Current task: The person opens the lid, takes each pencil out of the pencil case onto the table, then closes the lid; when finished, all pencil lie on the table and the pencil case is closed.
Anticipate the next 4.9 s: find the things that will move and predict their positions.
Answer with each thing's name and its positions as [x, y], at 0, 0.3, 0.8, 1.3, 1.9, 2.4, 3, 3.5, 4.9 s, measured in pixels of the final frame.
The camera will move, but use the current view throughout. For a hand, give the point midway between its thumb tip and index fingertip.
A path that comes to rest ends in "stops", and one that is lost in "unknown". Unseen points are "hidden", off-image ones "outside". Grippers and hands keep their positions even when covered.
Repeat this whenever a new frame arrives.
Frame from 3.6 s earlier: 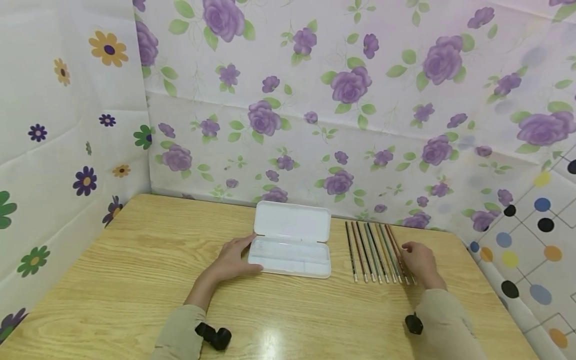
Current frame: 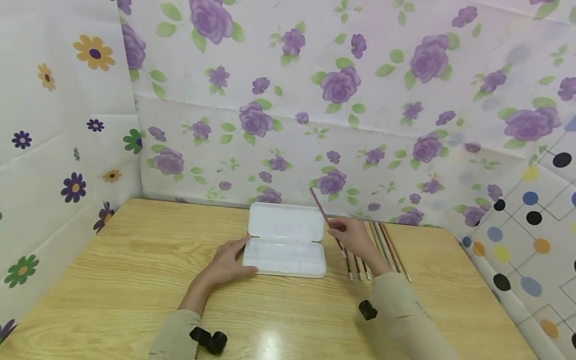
red pencil: [328, 221] [349, 221] [380, 230] [405, 247] [406, 252] [404, 252] stops
white plastic pencil case: [285, 241] [285, 241] [285, 241] [285, 241] [285, 241] [285, 241] [285, 241] [285, 241] [285, 254]
right hand: [324, 226] [343, 222] [373, 228] [398, 244] [399, 252] [398, 251] [366, 227] [328, 213] [311, 235]

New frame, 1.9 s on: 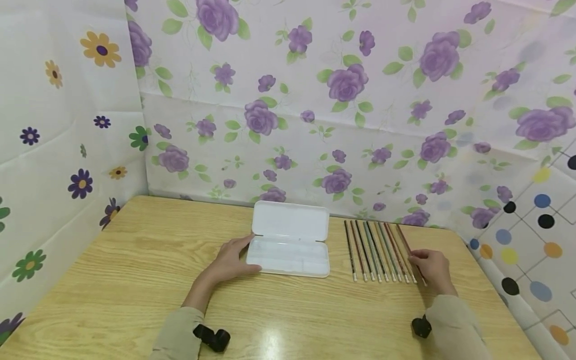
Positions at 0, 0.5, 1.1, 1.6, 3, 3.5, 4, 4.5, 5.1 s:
white plastic pencil case: [290, 241] [290, 241] [290, 241] [290, 241] [288, 253] stops
right hand: [404, 253] [403, 252] [371, 228] [333, 213] [315, 235] [310, 254] [305, 263] [300, 265] [293, 264]

